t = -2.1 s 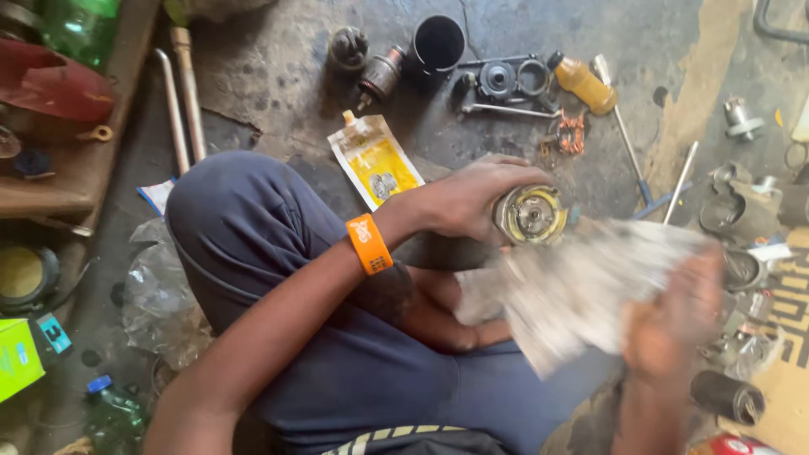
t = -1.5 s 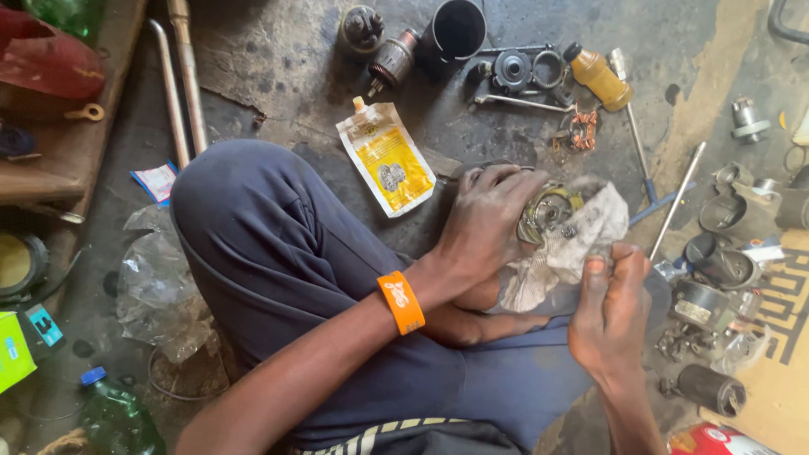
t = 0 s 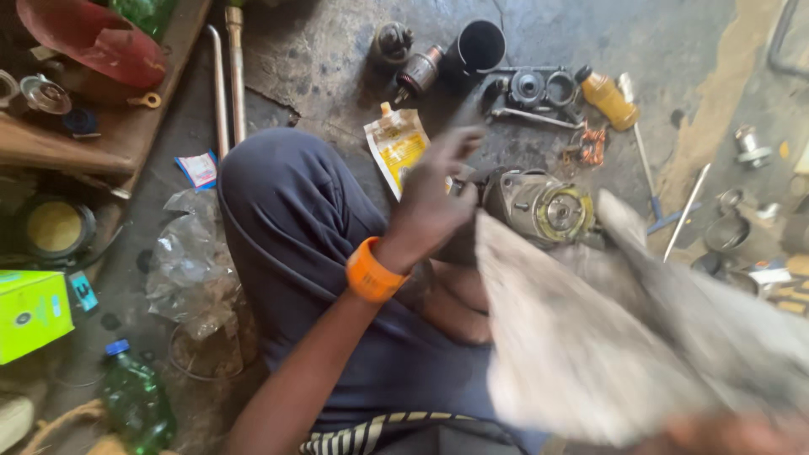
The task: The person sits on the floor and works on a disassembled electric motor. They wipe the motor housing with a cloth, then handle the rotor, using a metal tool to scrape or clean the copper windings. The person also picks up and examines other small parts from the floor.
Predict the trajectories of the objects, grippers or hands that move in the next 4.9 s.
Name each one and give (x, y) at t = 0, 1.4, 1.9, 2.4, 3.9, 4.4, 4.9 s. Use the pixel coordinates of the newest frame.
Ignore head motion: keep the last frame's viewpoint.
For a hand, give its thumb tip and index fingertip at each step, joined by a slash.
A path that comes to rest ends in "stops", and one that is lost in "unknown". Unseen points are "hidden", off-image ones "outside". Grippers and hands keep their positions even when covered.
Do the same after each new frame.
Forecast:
dirty white cloth: (619, 335) hidden (322, 104) stops
metal motor housing: (546, 209) (546, 209) (546, 209) (546, 226) (556, 227) stops
screwdriver with pale yellow handle: hidden hidden hidden (678, 364) (626, 275) (627, 285) (596, 248)
right hand: (707, 356)/(707, 336) outside outside (655, 361)/(680, 347) (615, 277)/(618, 265) (616, 287)/(619, 279) (594, 277)/(599, 255)

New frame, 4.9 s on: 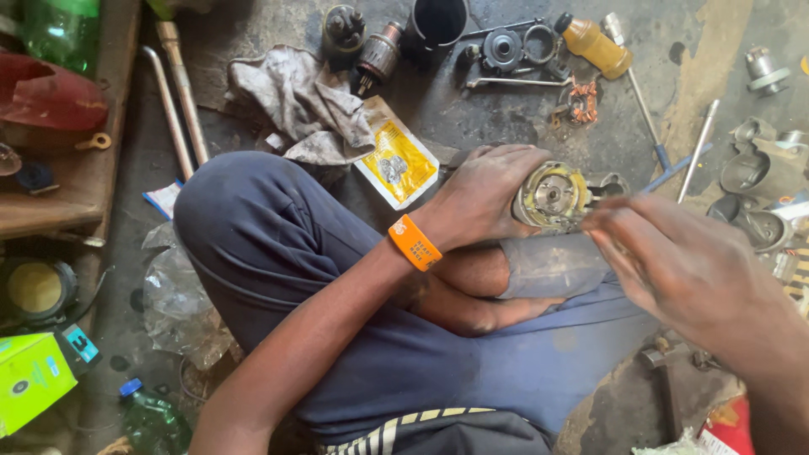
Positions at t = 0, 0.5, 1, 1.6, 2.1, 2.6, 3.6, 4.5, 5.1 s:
dirty white cloth: (301, 107) (301, 107) (301, 107) (277, 93) (382, 248) (354, 105) (308, 117) stops
screwdriver with pale yellow handle: (600, 220) (588, 146) (585, 285) (473, 232) (533, 315) (597, 373) hidden hidden hidden
left hand: (541, 230)/(551, 158) (536, 234)/(551, 154) (416, 158)/(413, 154) (381, 121)/(362, 117) (360, 218)/(366, 200) (371, 139)/(368, 99) (527, 244)/(547, 159) (541, 246)/(549, 151) (542, 242)/(553, 158)
right hand: (601, 250)/(604, 227) (579, 161)/(587, 145) (584, 276)/(588, 266) (474, 229)/(468, 218) (542, 322)/(548, 310) (586, 387)/(594, 365) (581, 212)/(557, 182) (584, 220)/(565, 179) (583, 210)/(562, 209)

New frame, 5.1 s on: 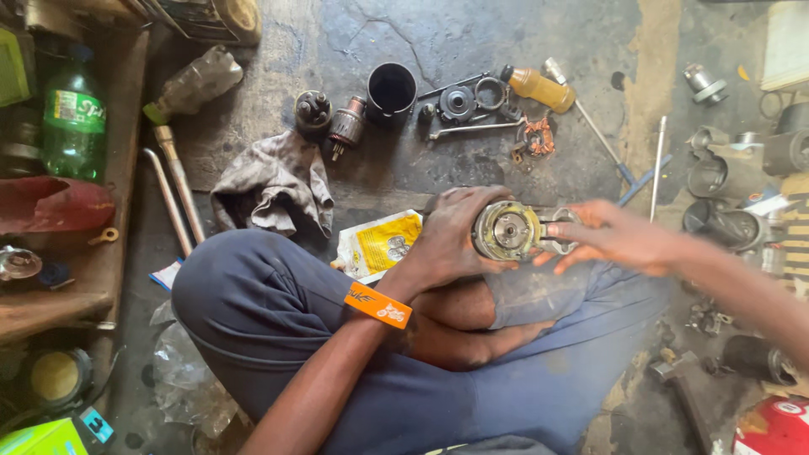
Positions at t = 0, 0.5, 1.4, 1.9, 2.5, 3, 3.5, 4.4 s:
metal motor housing: (516, 231) (516, 231) (522, 226) (519, 226) (514, 225) (507, 222) (501, 221) (502, 232)
left hand: (512, 270)/(507, 192) (512, 267)/(508, 194) (514, 265)/(510, 195) (513, 276)/(512, 186) (508, 263)/(511, 192) (499, 264)/(504, 190) (329, 107)/(321, 57) (330, 98)/(327, 82)
right hand: (546, 235)/(531, 235) (550, 230)/(533, 232) (551, 230)/(533, 218) (566, 213)/(547, 191) (527, 249)/(552, 189) (526, 246)/(546, 203) (573, 237)/(567, 207) (553, 246)/(547, 230)

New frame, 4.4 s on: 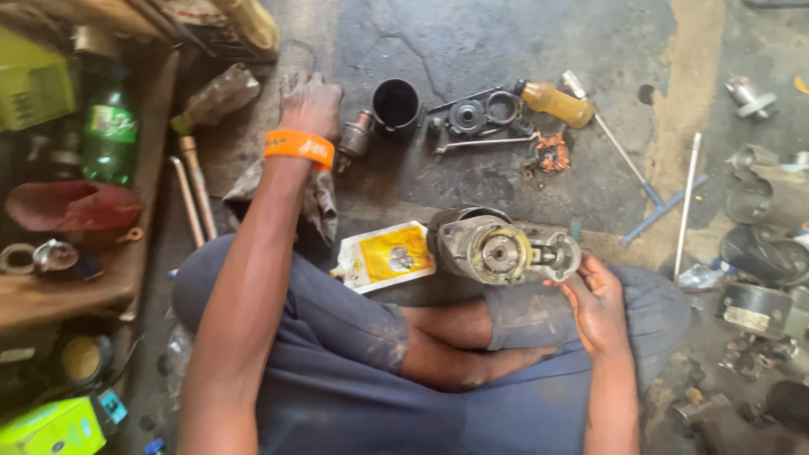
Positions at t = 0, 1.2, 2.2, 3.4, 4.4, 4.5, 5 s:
cylindrical motor rotor: (354, 138) hidden (414, 165) (623, 164) (584, 167) (583, 166) (573, 160)
left hand: (341, 111)/(339, 95) (354, 173)/(343, 148) (413, 207)/(399, 172) (523, 174)/(540, 160) (527, 182)/(542, 176) (527, 183)/(540, 177) (536, 188)/(546, 177)
right hand: (564, 269)/(559, 251) (542, 181)/(550, 156) (537, 189)/(544, 163) (631, 174)/(625, 154) (568, 181)/(592, 161) (567, 181)/(591, 160) (559, 183)/(586, 150)

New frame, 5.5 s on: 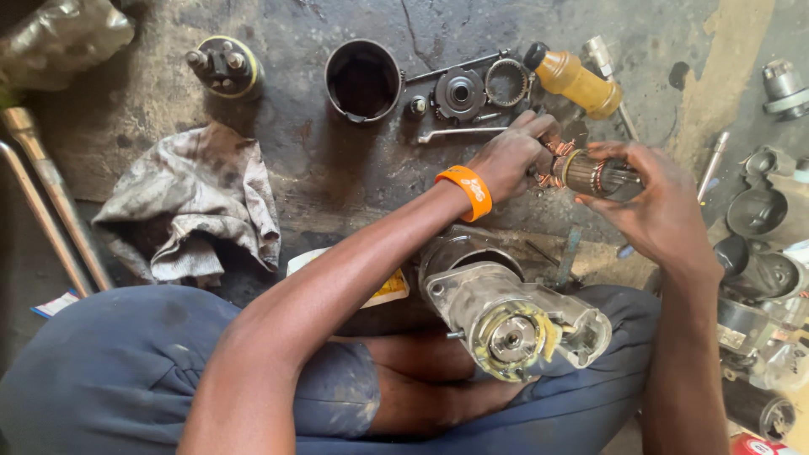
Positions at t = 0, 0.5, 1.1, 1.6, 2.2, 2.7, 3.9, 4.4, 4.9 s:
cylindrical motor rotor: (597, 174) (596, 173) (588, 172) (588, 172) (584, 166) (578, 166) (599, 179) (683, 256) outside
brush holder with copper wires: (552, 164) (554, 166) (553, 165) (552, 165) (548, 167) (548, 167) (568, 162) (638, 206) outside
left hand: (529, 175)/(548, 174) (532, 170)/(545, 171) (530, 172)/(551, 169) (535, 184)/(555, 169) (541, 191)/(554, 173) (542, 186)/(564, 125) (574, 177)/(582, 132) (641, 166)/(635, 195) outside
right hand: (578, 202)/(597, 156) (585, 201)/(603, 154) (574, 197)/(605, 153) (574, 195)/(605, 150) (574, 193)/(597, 147) (563, 193)/(591, 147) (578, 201)/(603, 165) (636, 277)/(701, 231) outside/(693, 432)

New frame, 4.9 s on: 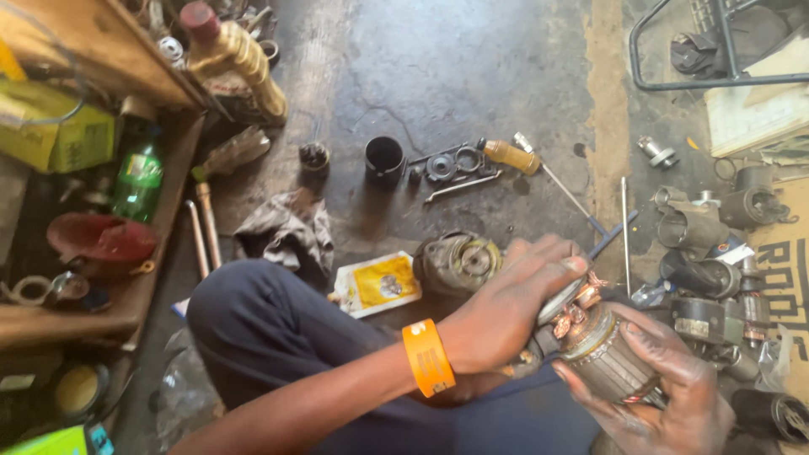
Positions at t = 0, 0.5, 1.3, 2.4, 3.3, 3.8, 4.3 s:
cylindrical motor rotor: (611, 356) (603, 421) (582, 393) (605, 398) (605, 296) (584, 294) hidden
brush holder with copper wires: (568, 310) (557, 413) (525, 365) (493, 368) (524, 225) (517, 227) hidden
left hand: (569, 276)/(590, 268) (578, 363)/(610, 389) (515, 317)/(562, 337) (491, 335)/(517, 344) (538, 222)/(551, 207) (524, 283)/(497, 249) outside
right hand: (635, 331)/(597, 304) (566, 430)/(618, 375) (564, 423)/(574, 362) (608, 413)/(604, 365) (615, 312)/(608, 290) (605, 313)/(578, 277) unknown

